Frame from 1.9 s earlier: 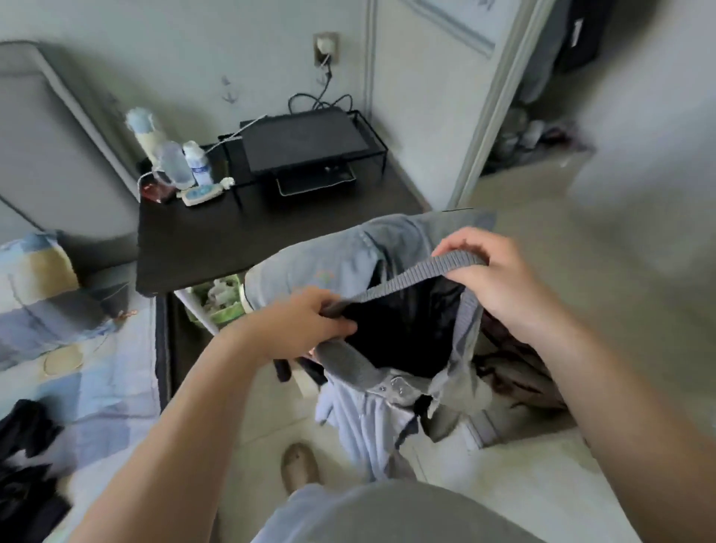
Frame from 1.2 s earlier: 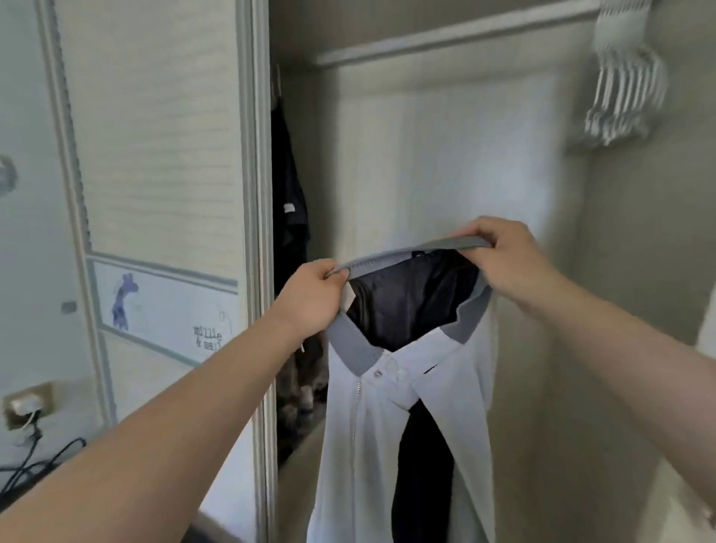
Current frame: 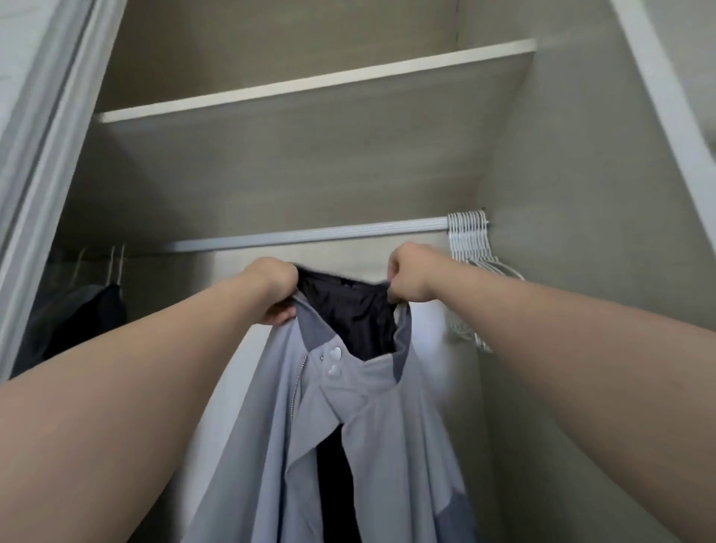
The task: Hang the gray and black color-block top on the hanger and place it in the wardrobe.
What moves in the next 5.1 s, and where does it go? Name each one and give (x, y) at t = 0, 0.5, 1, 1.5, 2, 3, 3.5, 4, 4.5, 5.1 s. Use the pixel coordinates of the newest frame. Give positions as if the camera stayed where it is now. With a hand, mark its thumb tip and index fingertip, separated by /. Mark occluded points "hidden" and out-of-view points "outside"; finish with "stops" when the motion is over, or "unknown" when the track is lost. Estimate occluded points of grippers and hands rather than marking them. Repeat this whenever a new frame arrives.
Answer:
gray and black color-block top: (341, 420) (328, 411) (315, 416) (297, 440) (257, 468) hidden hidden hidden hidden hidden
white wire hanger: hidden hidden (446, 290) (433, 289) (427, 366) hidden hidden hidden hidden hidden
left hand: (278, 285)/(291, 295) (323, 273)/(329, 273) (306, 275)/(309, 280) (288, 294)/(294, 300) (265, 327)/(268, 334) outside unknown
right hand: (393, 290)/(397, 287) (484, 265)/(477, 255) (470, 251)/(477, 243) (440, 281)/(433, 278) (413, 313)/(409, 321) unknown

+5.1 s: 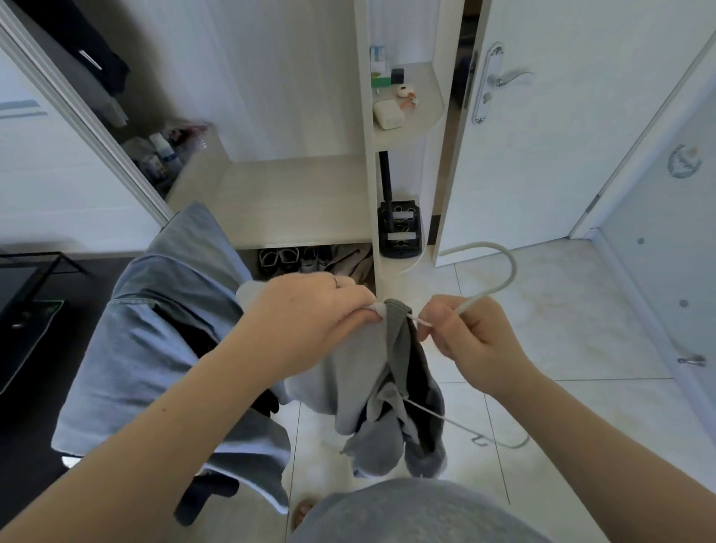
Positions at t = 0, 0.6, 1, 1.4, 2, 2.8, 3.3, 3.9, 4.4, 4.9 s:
gray and black color-block top: (364, 381) (362, 405) (360, 423) (350, 421) (336, 422) (365, 420) (372, 408) (384, 395) (387, 380) (380, 392)
white wire hanger: (414, 353) (390, 315) (381, 329) (349, 323) (326, 350) (369, 343) (372, 332) (407, 336) (404, 316) (392, 329)
left hand: (380, 305)/(368, 310) (366, 313)/(361, 342) (359, 328)/(341, 359) (330, 327)/(312, 363) (292, 358)/(295, 375) (341, 351)/(346, 369) (339, 340)/(341, 350) (282, 314)/(293, 322) (331, 328)/(332, 302) (340, 328)/(349, 324)
right hand: (431, 296)/(426, 340) (465, 320)/(459, 305) (394, 376)/(390, 373) (391, 384)/(400, 399) (431, 370)/(439, 374) (388, 346)/(387, 351) (383, 322)/(396, 339) (405, 313)/(414, 340) (398, 290)/(404, 320) (384, 308)/(386, 329)

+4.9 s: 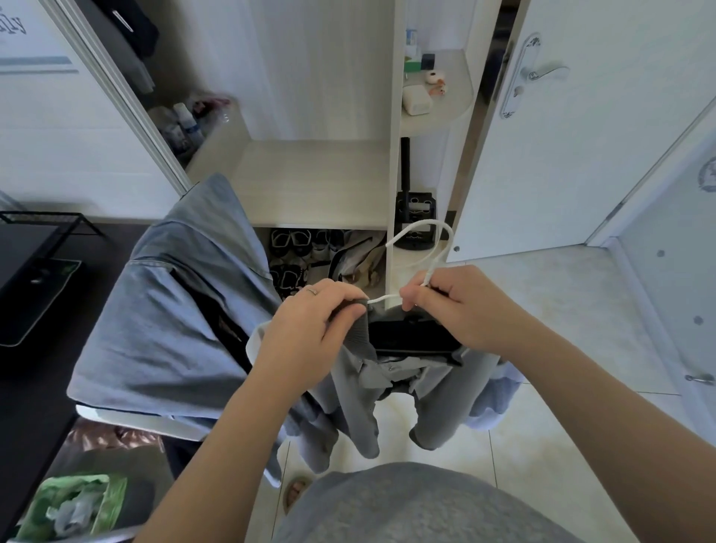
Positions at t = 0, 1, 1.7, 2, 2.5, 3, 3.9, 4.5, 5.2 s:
gray and black color-block top: (392, 369) (395, 339) (388, 348) (402, 349) (398, 361) (397, 336) (408, 360) (372, 255) (263, 83)
white wire hanger: (408, 308) (362, 272) (381, 276) (415, 263) (408, 301) (398, 264) (404, 290) (340, 140) outside
left hand: (356, 304)/(365, 301) (298, 289)/(309, 290) (317, 287)/(318, 286) (279, 310)/(281, 308) (236, 283)/(256, 274) (303, 287)/(299, 256) (270, 278)/(284, 277) (328, 247)/(322, 221) (265, 83)/(259, 81)
right hand: (402, 287)/(402, 308) (507, 294)/(502, 296) (468, 288)/(500, 307) (506, 280)/(527, 306) (494, 301)/(525, 329) (492, 281)/(509, 311) (501, 288)/(522, 319) (409, 187)/(400, 184) outside

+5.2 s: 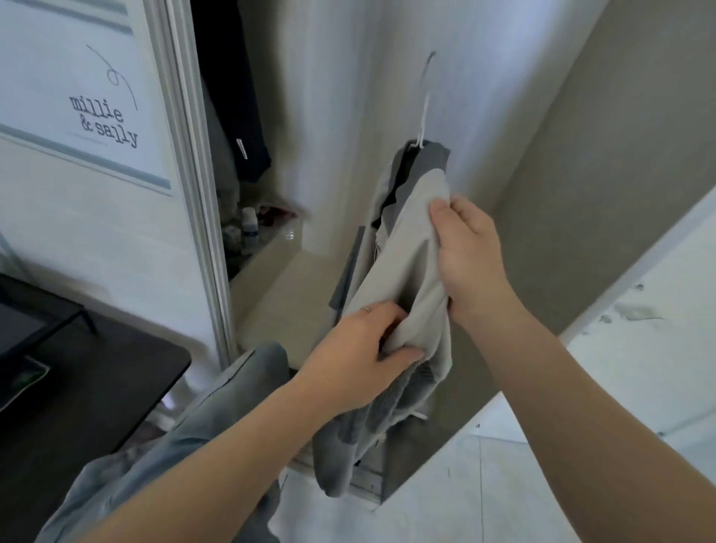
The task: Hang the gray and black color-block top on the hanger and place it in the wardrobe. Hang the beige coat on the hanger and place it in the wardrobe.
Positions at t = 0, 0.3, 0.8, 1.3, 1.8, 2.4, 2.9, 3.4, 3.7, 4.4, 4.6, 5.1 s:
gray and black color-block top: (392, 302) (389, 179) outside outside outside outside outside outside outside hidden hidden hidden
white wire hanger: (416, 157) outside outside outside outside outside outside outside outside hidden hidden hidden
left hand: (424, 350)/(411, 336) (404, 187)/(391, 189) outside outside outside outside outside outside outside unknown
right hand: (433, 198)/(422, 225) (445, 15)/(433, 37) outside outside outside outside outside outside outside unknown

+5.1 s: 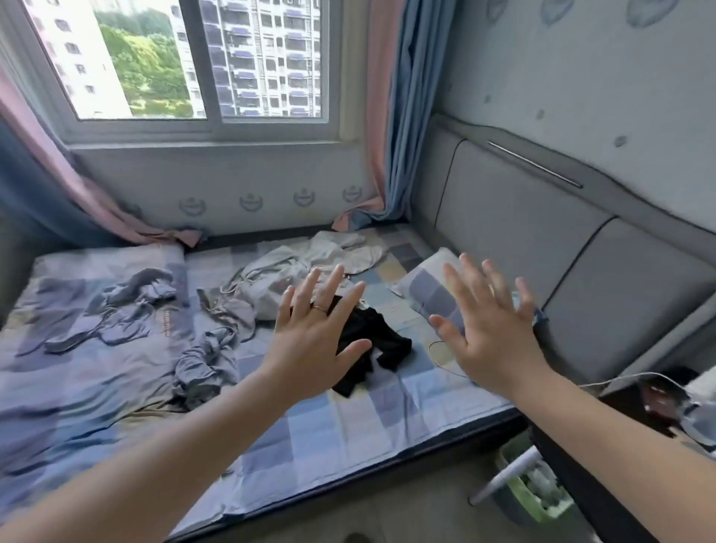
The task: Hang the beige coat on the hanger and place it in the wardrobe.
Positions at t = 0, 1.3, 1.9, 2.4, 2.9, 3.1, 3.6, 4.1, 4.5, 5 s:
beige coat: (255, 298) (255, 298) (255, 298) (276, 294) (285, 268) (283, 260) (276, 286) (251, 270) (251, 284) (261, 269)
left hand: (367, 336)/(359, 279) (287, 337)/(280, 323) (281, 325)/(278, 313) (281, 319)/(280, 306) (269, 295)/(264, 284) (269, 281)/(261, 272) (285, 263)/(267, 234) (238, 224)/(245, 225) (214, 225)/(186, 221) (245, 259)/(247, 254)
right hand: (437, 314)/(445, 266) (313, 316)/(315, 299) (296, 318)/(290, 312) (299, 313)/(293, 308) (303, 286)/(294, 289) (307, 272)/(293, 273) (268, 222)/(256, 213) (260, 268)/(252, 247) (259, 252)/(259, 259) (243, 213)/(238, 213)

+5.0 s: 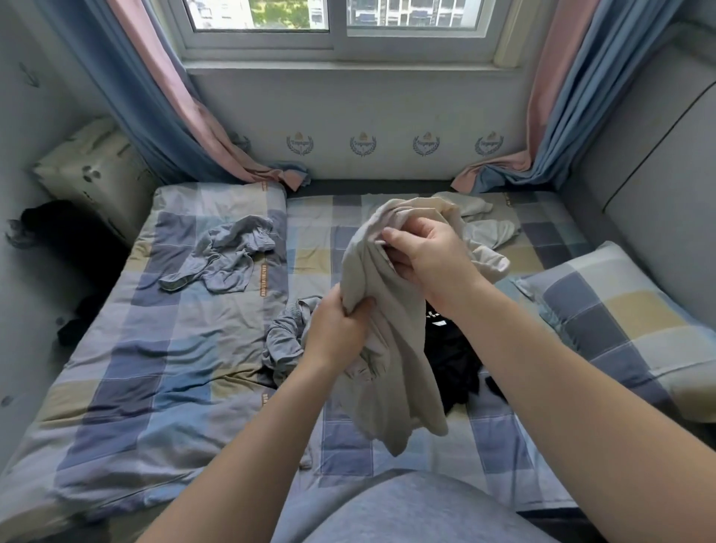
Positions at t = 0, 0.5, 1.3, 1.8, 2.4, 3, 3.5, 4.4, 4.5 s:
beige coat: (392, 319) (344, 328) (400, 354) (367, 378) (378, 370) (386, 378) (354, 376) (374, 377) (374, 366)
left hand: (371, 299)/(374, 292) (326, 264)/(333, 258) (354, 320)/(368, 327) (367, 280)/(361, 300) (279, 282)/(292, 285) (388, 339)/(383, 361) (348, 278)/(362, 286) (406, 354)/(379, 340) (409, 356)/(392, 337)
right hand: (381, 232)/(374, 231) (375, 360)/(373, 365) (414, 249)/(410, 272) (358, 348)/(356, 316) (459, 340)/(447, 343) (405, 277)/(413, 252) (375, 376)/(373, 380) (401, 271)/(392, 290) (391, 258)/(381, 274)

